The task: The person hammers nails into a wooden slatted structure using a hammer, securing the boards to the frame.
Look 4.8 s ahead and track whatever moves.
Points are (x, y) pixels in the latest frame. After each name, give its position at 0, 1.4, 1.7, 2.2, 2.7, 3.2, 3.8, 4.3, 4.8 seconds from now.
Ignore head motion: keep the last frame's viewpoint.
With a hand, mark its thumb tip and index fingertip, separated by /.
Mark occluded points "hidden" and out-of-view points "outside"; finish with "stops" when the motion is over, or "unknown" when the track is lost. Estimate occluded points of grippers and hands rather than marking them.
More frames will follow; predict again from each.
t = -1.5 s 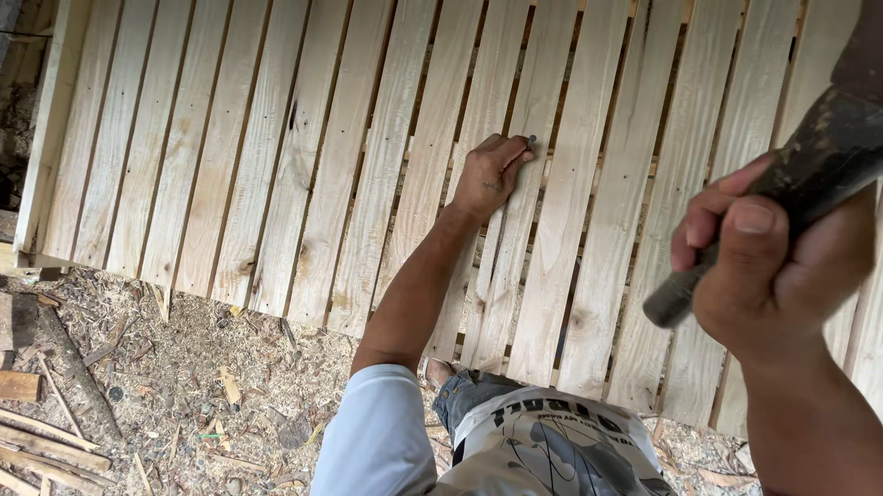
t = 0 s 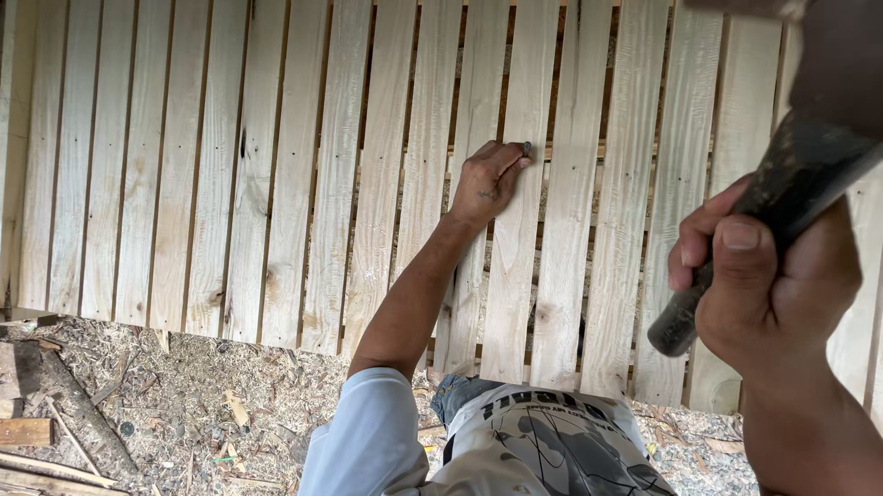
claw hammer with black handle: (797, 172) (699, 207) (649, 211) (698, 213) (648, 217) (810, 289) (795, 286) outside (819, 242)
large steel nail: (526, 150) (504, 115) (541, 127) (579, 148) (578, 162) (608, 176) (645, 156) (645, 161) (647, 166)
left hand: (526, 157)/(525, 157) (528, 124)/(537, 129) (557, 142)/(565, 144) (582, 159)/(582, 155) (576, 155)/(584, 162) (594, 163)/(609, 188) (638, 163)/(644, 163) (640, 169)/(644, 166) (639, 170)/(644, 176)
right hand: (726, 232)/(722, 223) (673, 242)/(680, 243) (636, 223)/(651, 236) (677, 235)/(683, 256) (632, 238)/(651, 246) (780, 298)/(765, 306) (767, 305)/(755, 312) outside/(878, 292) (785, 267)/(783, 279)

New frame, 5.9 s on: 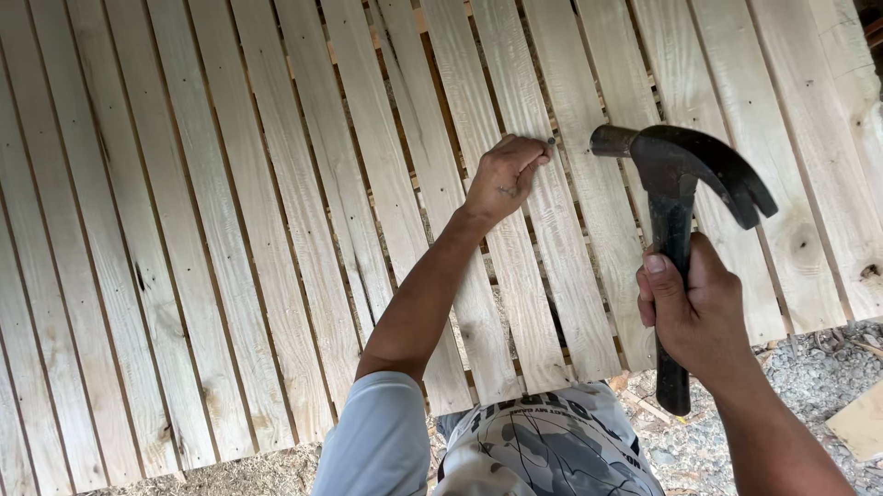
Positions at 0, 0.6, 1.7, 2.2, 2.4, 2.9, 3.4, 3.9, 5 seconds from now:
claw hammer with black handle: (671, 237) (624, 204) (834, 192) (754, 190) (669, 207) (726, 289) (716, 295) (818, 216) (839, 190)
large steel nail: (549, 143) (547, 149) (599, 131) (600, 140) (596, 146) (595, 103) (647, 105) (649, 112) (650, 118)
left hand: (539, 157)/(545, 159) (534, 149)/(547, 159) (595, 143)/(599, 140) (586, 147)/(597, 144) (578, 154)/(595, 151) (602, 121)/(609, 125) (637, 119)/(646, 115) (642, 125)/(649, 121) (639, 128)/(648, 123)
right hand: (650, 256)/(651, 267) (620, 210)/(637, 214) (791, 216)/(775, 223) (716, 221)/(728, 227) (659, 220)/(683, 218) (706, 302)/(698, 317) (699, 302)/(694, 323) (787, 229)/(782, 244) (801, 205)/(800, 222)

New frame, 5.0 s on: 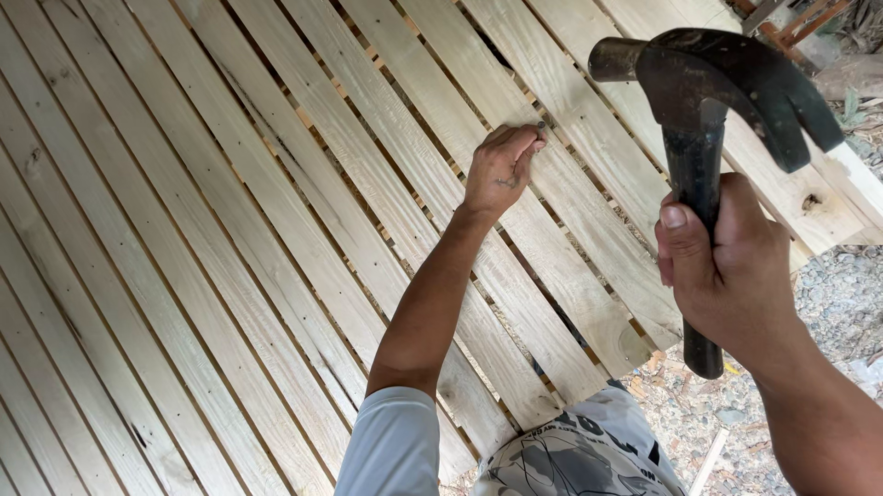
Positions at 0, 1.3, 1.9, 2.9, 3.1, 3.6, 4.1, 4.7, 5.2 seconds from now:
claw hammer with black handle: (695, 179) (717, 249) (782, 163) (737, 164) (717, 200) (701, 170) (713, 175) outside outside
large steel nail: (539, 130) (530, 92) (585, 87) (602, 119) (605, 167) (664, 308) (672, 316) (683, 90) (624, 62)
left hand: (534, 141)/(539, 135) (542, 107)/(552, 107) (575, 103)/(585, 95) (584, 136)/(605, 122) (584, 167)/(606, 154) (667, 318)/(667, 318) (676, 320)/(676, 317) (693, 99)/(694, 87) (636, 67)/(637, 62)
right hand: (665, 205)/(677, 217) (699, 254)/(694, 273) (745, 191)/(745, 207) (713, 194)/(712, 199) (701, 227)/(701, 219) (687, 185)/(688, 172) (696, 185)/(700, 172) outside outside

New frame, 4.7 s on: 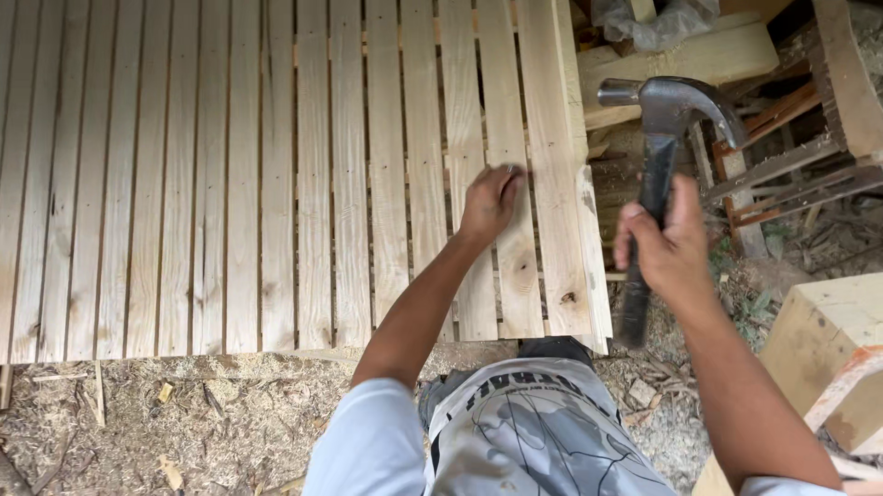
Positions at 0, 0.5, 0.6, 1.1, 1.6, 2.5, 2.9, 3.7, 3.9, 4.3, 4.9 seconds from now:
claw hammer with black handle: (653, 193) (645, 229) (633, 214) (580, 157) (589, 149) (650, 179) (703, 110) (633, 167) (698, 222) (687, 368) (667, 442)
large steel nail: (512, 171) (493, 134) (495, 129) (502, 132) (510, 143) (547, 126) (548, 126) (550, 128) (504, 116) (565, 294) (574, 319)
left hand: (515, 180)/(520, 173) (500, 142)/(502, 139) (499, 142)/(502, 142) (503, 145)/(504, 143) (504, 149)/(507, 147) (548, 133)/(549, 133) (548, 136)/(549, 133) (542, 123)/(553, 119) (530, 133)/(539, 132) (562, 301)/(565, 301) (567, 329)/(563, 327)
right hand: (628, 210)/(641, 186) (630, 238)/(634, 223) (620, 224)/(625, 212) (570, 169)/(577, 165) (565, 165)/(580, 166) (637, 188)/(647, 188) (676, 135)/(692, 132) (627, 174)/(641, 175) (683, 229)/(685, 236) (673, 365)/(673, 372) (649, 440)/(665, 429)

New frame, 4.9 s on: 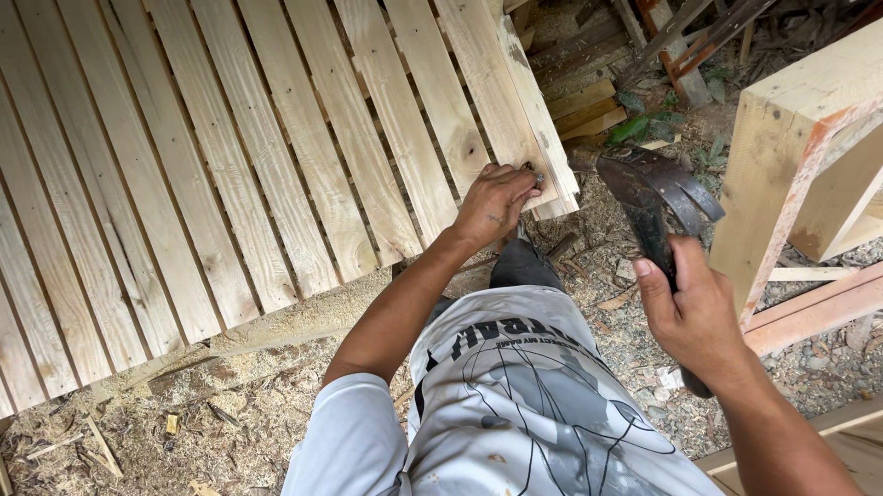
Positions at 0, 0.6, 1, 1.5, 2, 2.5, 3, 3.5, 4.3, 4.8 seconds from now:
claw hammer with black handle: (658, 255) (702, 241) (642, 248) (632, 265) (643, 259) (707, 279) (665, 258) (609, 264) (570, 250) (612, 258)
large steel nail: (537, 180) (543, 190) (537, 187) (474, 200) (538, 185) (544, 197) (454, 153) (487, 200) (490, 204) (434, 191)
left hand: (532, 193)/(528, 192) (520, 201)/(537, 197) (526, 197)/(539, 194) (476, 210)/(480, 205) (533, 198)/(533, 193) (525, 201)/(542, 194) (484, 172)/(490, 172) (486, 215)/(489, 210) (482, 215)/(492, 211) (459, 199)/(466, 197)
right hand: (640, 260)/(654, 244) (683, 269)/(692, 265) (626, 268)/(648, 240) (615, 278)/(627, 277) (623, 273)/(638, 265) (650, 282)/(660, 278) (646, 275)/(649, 274) (595, 281)/(609, 264) (582, 269)/(603, 249) (597, 266)/(600, 265)

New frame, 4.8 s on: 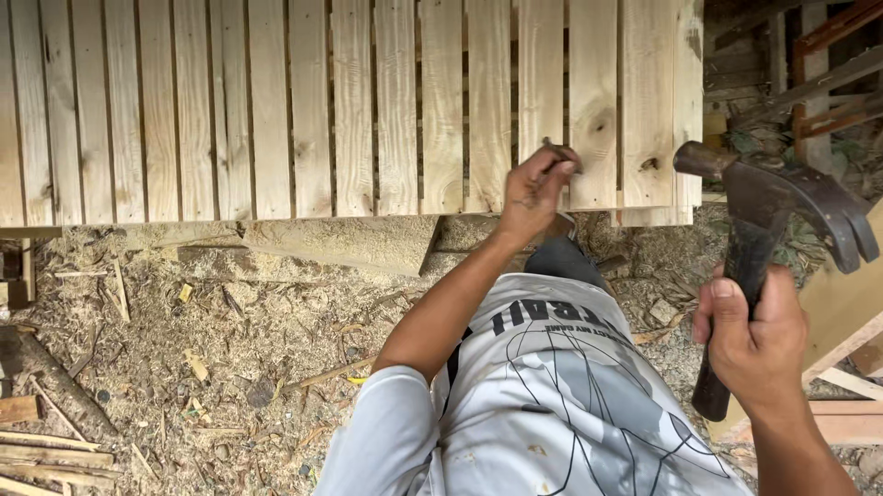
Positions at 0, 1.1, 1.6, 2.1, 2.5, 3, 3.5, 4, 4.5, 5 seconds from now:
claw hammer with black handle: (742, 273) (667, 267) (628, 252) (653, 283) (694, 255) (672, 252) (647, 267) (662, 232) (628, 237) (632, 251)
large steel nail: (555, 149) (542, 191) (550, 197) (544, 200) (536, 186) (539, 187) (548, 215) (463, 195) (494, 187) (503, 195)
left hand: (576, 166)/(585, 167) (537, 200)/(539, 195) (535, 205)/(543, 204) (533, 204)/(540, 200) (537, 198)/(539, 194) (537, 199)/(540, 195) (534, 206)/(543, 206) (467, 199)/(474, 198) (495, 202)/(496, 196) (495, 201)/(498, 198)
right hand: (722, 276)/(723, 276) (648, 280)/(665, 246) (615, 274)/(642, 267) (638, 290)/(653, 255) (671, 268)/(679, 266) (653, 263)/(665, 256) (635, 271)/(656, 260) (647, 251)/(660, 250) (617, 257)/(630, 245) (598, 262)/(607, 255)

